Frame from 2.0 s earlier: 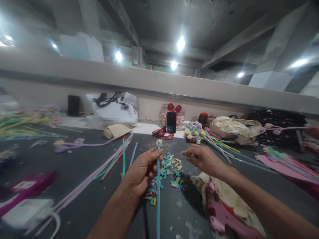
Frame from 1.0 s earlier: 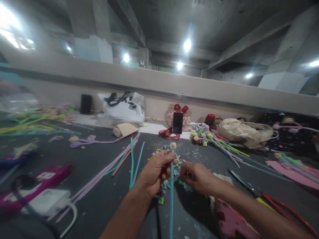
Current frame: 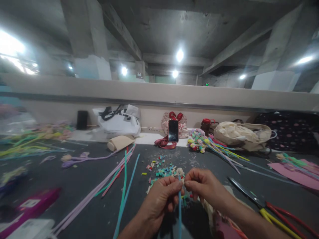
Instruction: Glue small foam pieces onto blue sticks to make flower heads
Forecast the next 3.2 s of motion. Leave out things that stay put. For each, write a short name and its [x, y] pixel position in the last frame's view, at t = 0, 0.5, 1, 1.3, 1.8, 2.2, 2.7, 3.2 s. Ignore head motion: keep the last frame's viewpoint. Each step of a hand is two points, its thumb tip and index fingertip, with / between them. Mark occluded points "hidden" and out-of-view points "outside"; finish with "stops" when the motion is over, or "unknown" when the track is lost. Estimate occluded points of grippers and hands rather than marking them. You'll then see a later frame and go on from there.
blue stick with cream flower head: [180, 202] [179, 203] [180, 201] [179, 202] [179, 200] [181, 202] [180, 202] [185, 215]
pink hot glue gun: [227, 229] [227, 229] [227, 229] [227, 229] [227, 229] [227, 229] [227, 229] [229, 236]
left hand: [183, 181]/[181, 191] [183, 180]/[180, 191] [183, 180]/[180, 191] [182, 180]/[181, 193] [182, 179]/[181, 192] [185, 183]/[183, 196] [184, 181]/[183, 196] [189, 187]/[188, 197]
right hand: [185, 184]/[187, 188] [185, 185]/[187, 189] [183, 181]/[183, 187] [186, 175]/[187, 183] [182, 181]/[184, 187] [184, 183]/[185, 191] [182, 182]/[184, 191] outside

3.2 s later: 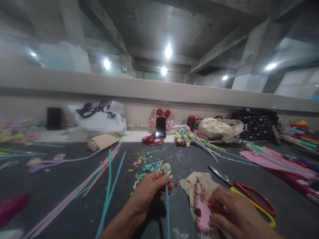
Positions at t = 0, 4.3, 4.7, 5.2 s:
blue stick with cream flower head: [167, 200] [185, 191] [190, 198] [184, 204]
pink hot glue gun: [203, 211] [213, 205] stops
left hand: [171, 176]/[170, 186] [189, 175]/[189, 192] [199, 184]/[197, 202] [193, 193]/[195, 203]
right hand: [212, 215]/[212, 213] [213, 199]/[208, 198] [200, 189]/[199, 195] [209, 183]/[209, 191]

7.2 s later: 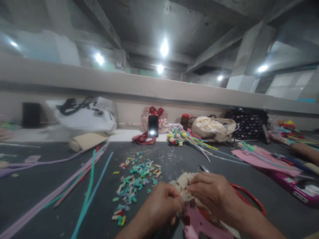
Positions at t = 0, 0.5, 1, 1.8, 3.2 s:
blue stick with cream flower head: [181, 198] [174, 204] [178, 193] [181, 200] [170, 189]
left hand: [181, 203]/[182, 211] [182, 189]/[177, 193] [185, 190]/[176, 192] [188, 201]/[180, 201] [172, 177]/[167, 184]
right hand: [195, 193]/[192, 200] [200, 194]/[195, 198] [188, 188]/[183, 184] [190, 189]/[183, 179] [169, 191]/[168, 200]

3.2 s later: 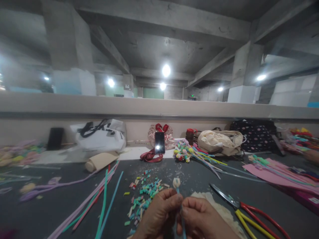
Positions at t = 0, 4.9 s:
blue stick with cream flower head: [181, 209] [186, 218]
left hand: [182, 196]/[178, 204] [190, 204]/[185, 209]

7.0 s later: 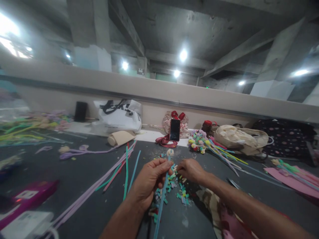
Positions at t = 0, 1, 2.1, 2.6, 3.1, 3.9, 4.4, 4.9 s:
blue stick with cream flower head: [163, 194] [173, 199] [174, 200] [174, 199] [171, 196] [177, 197] [178, 198] [179, 200]
small foam piece: [177, 170] [183, 173] [184, 177] [182, 177] [180, 175] [184, 176] [185, 176] hidden
left hand: [172, 161]/[170, 168] [183, 173]/[181, 182] [184, 174]/[181, 180] [184, 175]/[180, 183] [180, 170]/[176, 181] [184, 172]/[182, 184] [185, 174]/[182, 186] [188, 179]/[184, 191]
right hand: [177, 172]/[179, 171] [189, 182]/[184, 176] [183, 184]/[181, 162] [182, 183]/[179, 161] [183, 179]/[181, 177] [186, 176]/[185, 180] [186, 176]/[186, 177] [191, 181]/[191, 186]

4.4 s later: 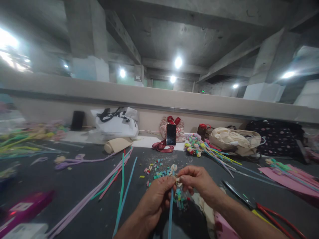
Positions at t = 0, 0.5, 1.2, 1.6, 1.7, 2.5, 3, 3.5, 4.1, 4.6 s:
blue stick with cream flower head: [171, 201] [172, 203] [173, 216] [173, 218] [173, 218] [173, 217] [175, 207] [176, 208] stops
left hand: [177, 178]/[176, 190] [181, 182]/[178, 194] [187, 203]/[188, 209] [188, 205]/[189, 210] [188, 205]/[188, 211] [189, 204]/[187, 210] [186, 194]/[186, 202] [186, 196]/[186, 207] [188, 196]/[187, 207] [188, 198]/[188, 210]
right hand: [179, 179]/[179, 180] [184, 185]/[185, 188] [198, 188]/[202, 194] [198, 192]/[200, 197] [198, 192]/[200, 198] [198, 189]/[195, 195] [205, 186]/[200, 187] [197, 204]/[186, 182] [196, 198]/[190, 179] [194, 196]/[189, 189]

